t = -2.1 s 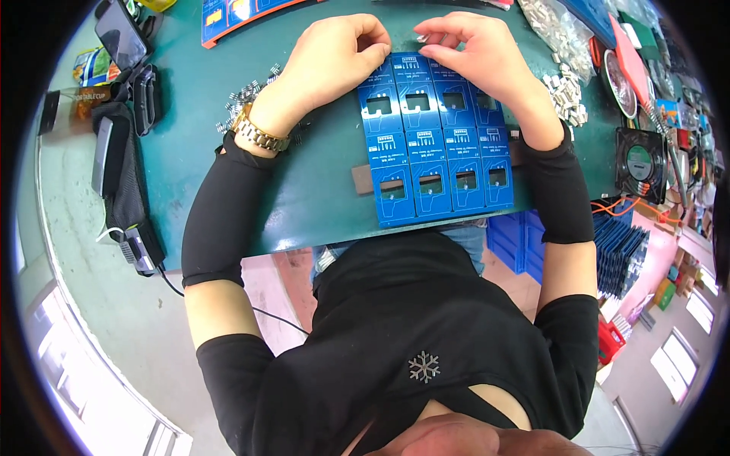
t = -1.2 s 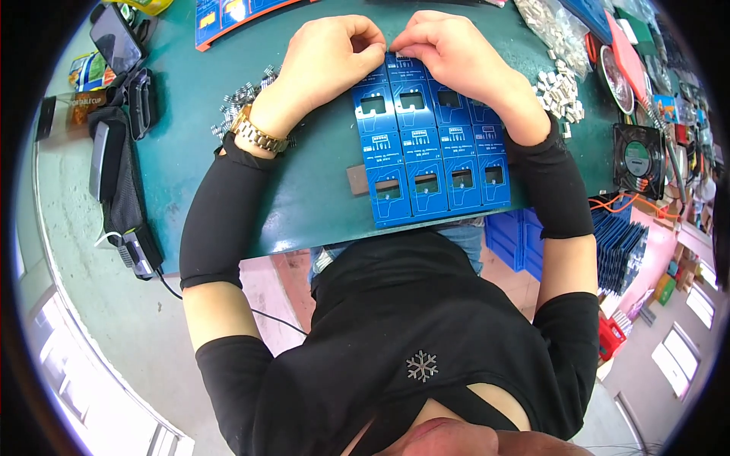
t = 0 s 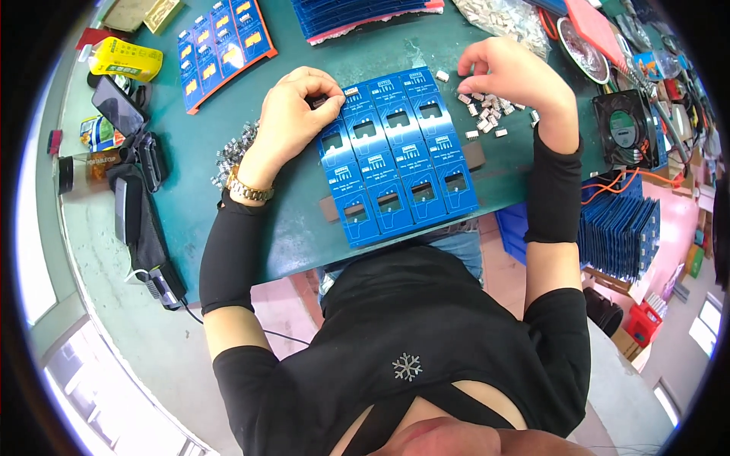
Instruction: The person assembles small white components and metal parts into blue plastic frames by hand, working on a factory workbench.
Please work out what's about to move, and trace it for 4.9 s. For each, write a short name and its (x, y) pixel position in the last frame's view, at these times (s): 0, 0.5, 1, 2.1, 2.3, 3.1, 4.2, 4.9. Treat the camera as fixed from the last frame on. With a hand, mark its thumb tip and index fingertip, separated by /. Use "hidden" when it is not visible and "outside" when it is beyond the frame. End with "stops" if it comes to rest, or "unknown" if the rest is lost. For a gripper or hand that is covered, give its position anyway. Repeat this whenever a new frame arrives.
small white connector: (443, 75) (436, 71) (439, 57) (395, 74) (391, 81) (378, 86) (416, 81) (416, 81)
tiny metal part: hidden hidden hidden hidden (242, 118) (309, 84) (361, 82) (371, 96)
left hand: (338, 101)/(335, 100) (337, 101)/(333, 97) (335, 106)/(333, 102) (248, 126)/(242, 124) (238, 119)/(234, 116) (305, 89)/(297, 72) (355, 81)/(353, 77) (366, 98)/(362, 94)
right hand: (462, 85)/(464, 70) (444, 76)/(431, 62) (441, 61)/(440, 51) (402, 70)/(397, 66) (398, 77)/(393, 74) (382, 82)/(375, 76) (499, 44)/(498, 37) (441, 45)/(435, 29)

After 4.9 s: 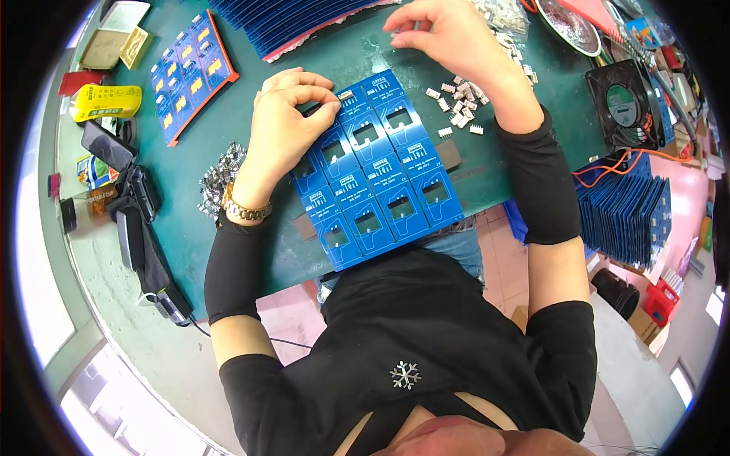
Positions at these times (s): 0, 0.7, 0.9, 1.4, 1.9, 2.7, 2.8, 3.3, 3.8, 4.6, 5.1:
small white connector: hidden hidden hidden hidden hidden (414, 59) (413, 62) (413, 70) (411, 74) (404, 58) (404, 63)
tiny metal part: hidden hidden hidden hidden (247, 140) (340, 96) (362, 85) (371, 84) (367, 82) (369, 86) (372, 89)
left hand: (333, 107)/(329, 103) (335, 112)/(333, 110) (337, 112)/(335, 111) (332, 112)/(330, 103) (238, 141)/(233, 135) (334, 99)/(325, 93) (354, 88)/(346, 83) (366, 86)/(360, 85) (364, 84)/(355, 82) (363, 86)/(356, 86) (367, 91)/(359, 91)
right hand: (402, 38)/(393, 21) (380, 78)/(369, 75) (381, 78)/(369, 74) (381, 81)/(372, 78) (395, 74)/(382, 64) (425, 60)/(418, 52) (422, 61)/(417, 54) (424, 69)/(415, 60) (417, 72)/(412, 68) (409, 59)/(406, 51) (408, 64)/(404, 56)

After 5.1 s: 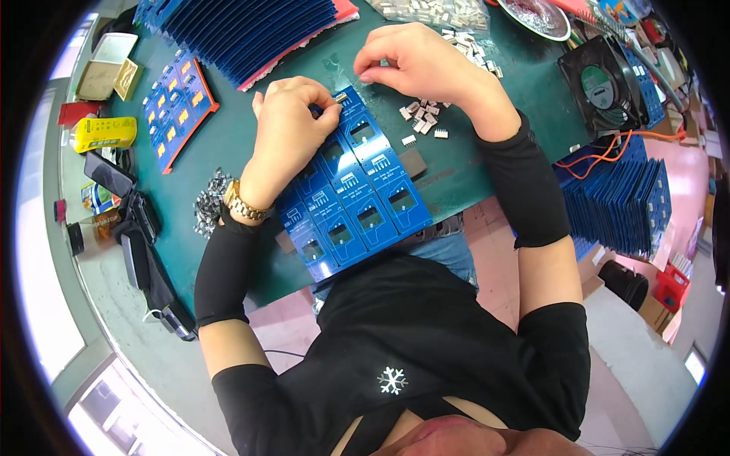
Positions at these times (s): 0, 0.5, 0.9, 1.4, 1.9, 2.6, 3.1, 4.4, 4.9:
small white connector: (362, 79) (360, 77) (281, 202) (282, 215) (283, 217) (273, 203) stops
small white connector: hidden hidden (394, 64) (394, 64) (394, 64) (394, 64) (412, 56) (302, 175) (300, 177)
tiny metal part: hidden hidden hidden hidden hidden (223, 155) (275, 192) hidden hidden
left hand: (334, 109)/(327, 109) (261, 121)/(253, 110) (232, 163)/(225, 158) (231, 158)/(226, 158) (231, 156)/(227, 155) (218, 159)/(213, 159) (271, 198)/(272, 195) (231, 174)/(226, 169) (235, 176)/(233, 169)
right hand: (367, 78)/(363, 71) (377, 69)/(371, 65) (305, 184)/(298, 183) (302, 197)/(296, 194) (304, 197)/(298, 196) (291, 185)/(286, 182) (419, 50)/(428, 44) (311, 169)/(306, 162) (309, 171)/(305, 166)

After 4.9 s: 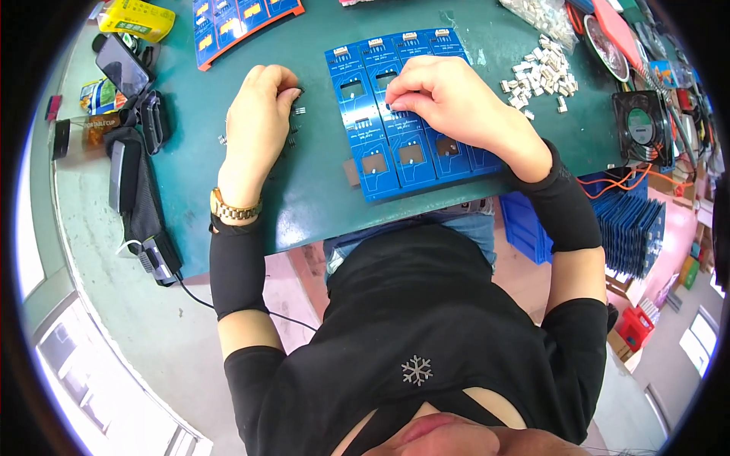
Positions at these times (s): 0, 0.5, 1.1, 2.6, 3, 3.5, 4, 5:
tiny metal part: hidden hidden (297, 90) (373, 104) (376, 115) stops
left hand: (295, 89)/(295, 82) (294, 88)/(298, 77) (290, 88)/(291, 82) (365, 105)/(366, 98) (366, 111)/(364, 111) (368, 108)/(366, 107) stops
right hand: (398, 105)/(393, 99) (399, 100)/(395, 97) (402, 105)/(398, 102) (484, 67)/(477, 58) (487, 70)/(482, 62) (485, 73)/(484, 69) (489, 74)/(485, 64) (485, 81)/(481, 74)

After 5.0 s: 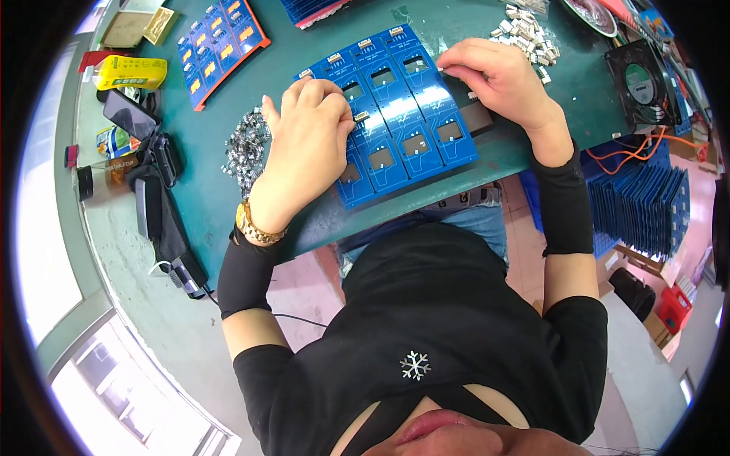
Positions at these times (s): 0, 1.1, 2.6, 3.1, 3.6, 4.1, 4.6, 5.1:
small white connector: (440, 68) (402, 95) (389, 106) (390, 99) stops
tiny metal part: hidden hidden (265, 113) (276, 101) (352, 88) (389, 102) (376, 108) (378, 107)
left hand: (343, 121)/(340, 119) (346, 122)/(345, 119) (265, 118)/(261, 113) (267, 104)/(264, 99) (344, 92)/(341, 87) (383, 103)/(376, 100) (367, 108)/(363, 107) (370, 107)/(364, 106)
right hand: (451, 69)/(444, 63) (414, 90)/(405, 88) (403, 96)/(396, 93) (398, 92)/(392, 90) (493, 35)/(492, 30) (476, 39)/(470, 33) (487, 52)/(478, 44) (507, 13)/outside

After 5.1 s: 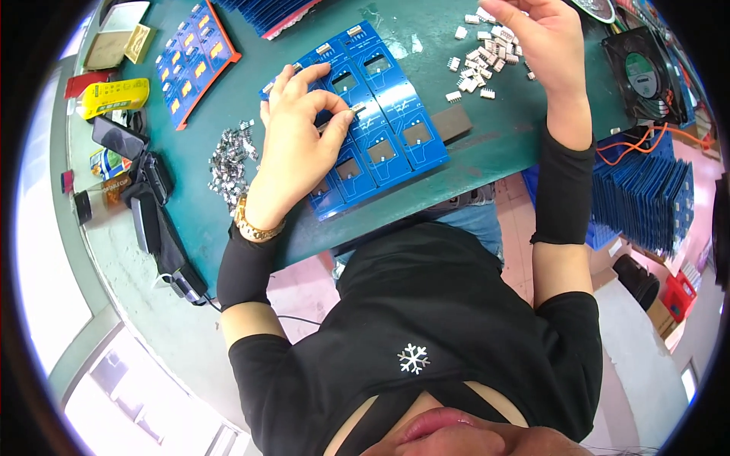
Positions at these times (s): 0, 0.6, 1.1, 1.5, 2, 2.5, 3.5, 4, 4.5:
small white connector: (444, 40) (426, 34) (390, 81) (389, 88) stops
tiny metal part: hidden hidden hidden (239, 106) (254, 99) (332, 66) (379, 99) stops
left hand: (343, 115)/(337, 114) (353, 123)/(348, 119) (253, 125)/(251, 121) (239, 109)/(232, 101) (241, 104)/(242, 101) (325, 69)/(328, 66) (372, 102)/(369, 98) stops
right hand: (484, 0)/outside (436, 40)/(426, 28) (399, 81)/(389, 75) (399, 79)/(388, 78) (398, 84)/(386, 81) (393, 83)/(383, 79) (416, 44)/(400, 40) (411, 47)/(398, 38) (435, 58)/(425, 45)

